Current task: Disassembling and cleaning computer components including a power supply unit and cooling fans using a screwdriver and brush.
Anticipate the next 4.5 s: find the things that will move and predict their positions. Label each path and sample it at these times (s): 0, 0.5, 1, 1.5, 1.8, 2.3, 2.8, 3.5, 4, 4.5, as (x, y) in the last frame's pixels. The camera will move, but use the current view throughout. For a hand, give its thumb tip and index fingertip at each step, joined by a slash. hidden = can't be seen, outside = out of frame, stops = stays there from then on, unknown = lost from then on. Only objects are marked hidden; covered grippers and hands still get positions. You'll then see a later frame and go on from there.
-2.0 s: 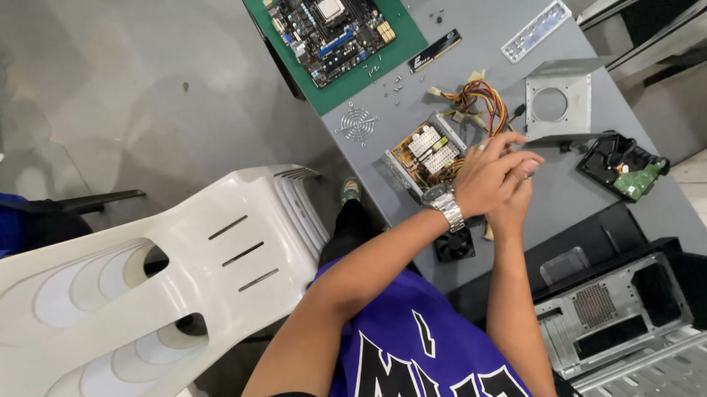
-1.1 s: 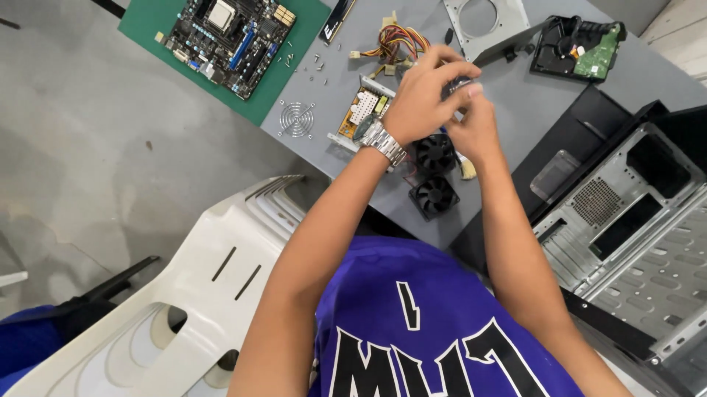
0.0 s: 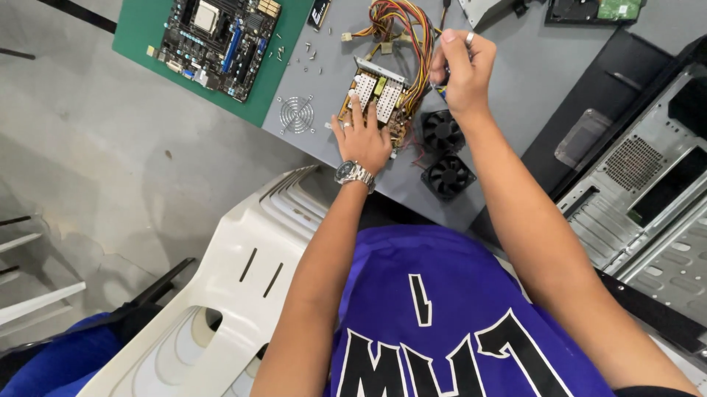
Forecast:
long screwdriver with dark translucent handle: (444, 75) (441, 76) (437, 76) (441, 73) (440, 75) (475, 124) (521, 105) (519, 117) stops
black cooling fan with long wire: (449, 176) (449, 176) (449, 176) (449, 176) (449, 176) (449, 176) (449, 176) (448, 180) (436, 195) (429, 189)
left hand: (385, 128)/(372, 103) (383, 124)/(370, 102) (383, 128)/(369, 104) (382, 128)/(369, 107) (382, 129)/(369, 108) (385, 132)/(369, 110) (377, 125)/(370, 100) (331, 128)/(336, 118) (323, 118)/(331, 114) (300, 128)/(309, 122)
right hand: (446, 34)/(435, 69) (443, 37)/(436, 61) (418, 66)/(426, 70) (425, 55)/(431, 63) (423, 58)/(429, 66) (451, 109)/(458, 108) (483, 138)/(518, 107) (444, 195)/(455, 203) (434, 212)/(452, 222) (452, 143)/(468, 144)

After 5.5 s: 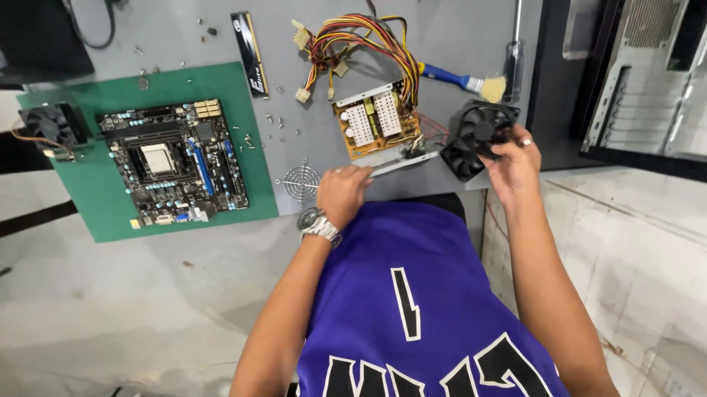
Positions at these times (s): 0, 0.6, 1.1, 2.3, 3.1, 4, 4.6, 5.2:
black cooling fan with short red wire: (485, 128) (471, 136) (463, 149) (462, 138) (460, 146) (454, 126) (447, 119) (447, 119)
open power supply unit with colored cables: (379, 128) (378, 135) (388, 123) (380, 128) (375, 132) (373, 137) (375, 142) (375, 142)
left hand: (371, 179)/(374, 172) (354, 184)/(363, 175) (416, 147)/(415, 139) (422, 150)/(413, 156) (413, 147)/(409, 156) (403, 156)/(401, 158) (412, 165)/(411, 159) (417, 170)/(413, 164)
right hand: (490, 148)/(504, 127) (482, 155)/(492, 131) (479, 164)/(486, 141) (482, 146)/(491, 126) (494, 143)/(480, 121) (493, 124)/(466, 92) (424, 169)/(428, 171) (420, 162)/(432, 168)

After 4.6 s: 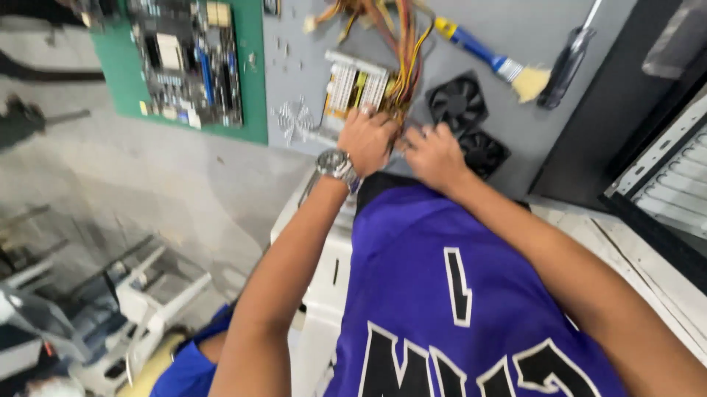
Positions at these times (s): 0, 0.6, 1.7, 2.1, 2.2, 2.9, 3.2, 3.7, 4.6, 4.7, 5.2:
long screwdriver with dark translucent handle: (574, 50) (574, 50) (574, 50) (574, 50) (574, 50) (583, 39) (607, 120) (439, 169) (380, 193) (375, 196) (367, 181)
black cooling fan with short red wire: (457, 103) (457, 103) (448, 104) (470, 122) (462, 124) (448, 95) stops
left hand: (394, 137)/(395, 130) (386, 144)/(386, 137) (387, 146)/(383, 140) (386, 144)/(383, 134) (385, 145)/(381, 137) (391, 168)/(387, 133) (392, 167)/(385, 138) (394, 165)/(387, 133) (398, 159)/(391, 119) (399, 160)/(397, 126) (380, 154)/(383, 152)
right hand: (405, 146)/(408, 150) (396, 137)/(410, 148) (472, 108)/(486, 97) (489, 127)/(506, 103) (485, 117)/(493, 100) (569, 65)/(609, 15) (607, 146)/(652, 126) (451, 174)/(475, 166) (363, 203)/(369, 205) (366, 205)/(366, 208) (336, 224)/(339, 216)

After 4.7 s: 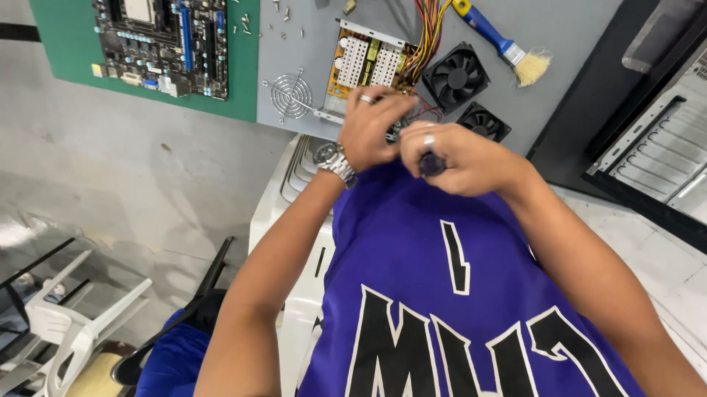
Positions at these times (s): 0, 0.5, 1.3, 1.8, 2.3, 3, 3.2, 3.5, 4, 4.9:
long screwdriver with dark translucent handle: (429, 161) (415, 145) (397, 123) (406, 122) (403, 119) (460, 102) (546, 73) (684, 57) (588, 65) (567, 57)
left hand: (415, 136)/(417, 101) (397, 129)/(398, 128) (401, 121)/(392, 121) (402, 116)/(396, 108) (411, 115)/(396, 92) (405, 115)/(398, 110) (407, 120)/(406, 106) (401, 110)/(398, 113) (410, 100)/(407, 107) (414, 102)/(411, 103)
right hand: (413, 173)/(418, 175) (384, 192)/(385, 184) (386, 157)/(384, 131) (403, 182)/(388, 140) (411, 174)/(393, 121) (445, 122)/(445, 102) (544, 81)/(568, 56) outside (590, 94)/(603, 103) (518, 110)/(537, 93)

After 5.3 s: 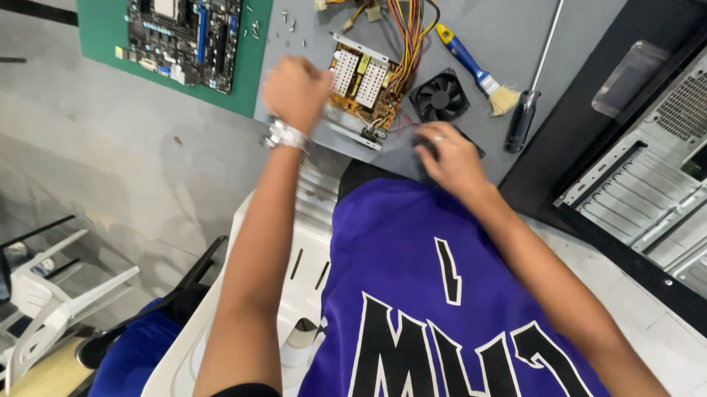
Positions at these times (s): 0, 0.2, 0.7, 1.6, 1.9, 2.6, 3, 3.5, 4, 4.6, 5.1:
left hand: (323, 77)/(319, 88) (287, 68)/(281, 79) (296, 58)/(292, 73) (381, 120)/(374, 121) (384, 117)/(378, 116) (385, 114)/(376, 122) (391, 120)/(380, 120) (385, 115)/(378, 117) (281, 110)/(280, 104) (291, 55)/(292, 48) (270, 62)/(273, 58)
right hand: (421, 147)/(417, 133) (394, 143)/(393, 132) (404, 129)/(413, 133) (401, 127)/(411, 130) (405, 126)/(414, 128) (415, 125)/(420, 122) (400, 126)/(403, 123) (410, 116)/(415, 115) (417, 132)/(411, 116) (505, 125)/(541, 126) (505, 130)/(539, 116)

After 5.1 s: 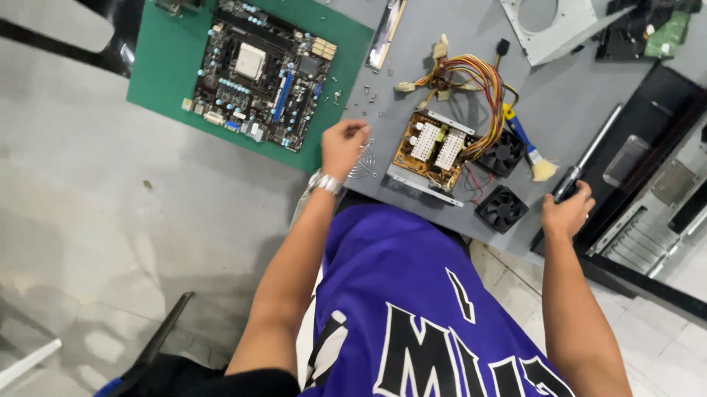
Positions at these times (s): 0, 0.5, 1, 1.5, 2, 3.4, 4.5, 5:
long screwdriver with dark translucent handle: (579, 167) (564, 161) (629, 212) (648, 163) (601, 230) (543, 215) (533, 208) (587, 229)
left hand: (367, 132)/(365, 128) (393, 166)/(393, 156) (414, 164)/(416, 156) (423, 170)/(424, 161) (435, 187)/(447, 181) (416, 187)/(428, 186) (418, 187)/(429, 187) (453, 183)/(456, 170)
right hand: (550, 195)/(578, 186) (548, 199)/(571, 183) (642, 227)/(679, 226) (666, 156)/outside (678, 240)/(669, 229) (565, 213)/(609, 221) (536, 205)/(588, 207) (621, 229)/(685, 244)

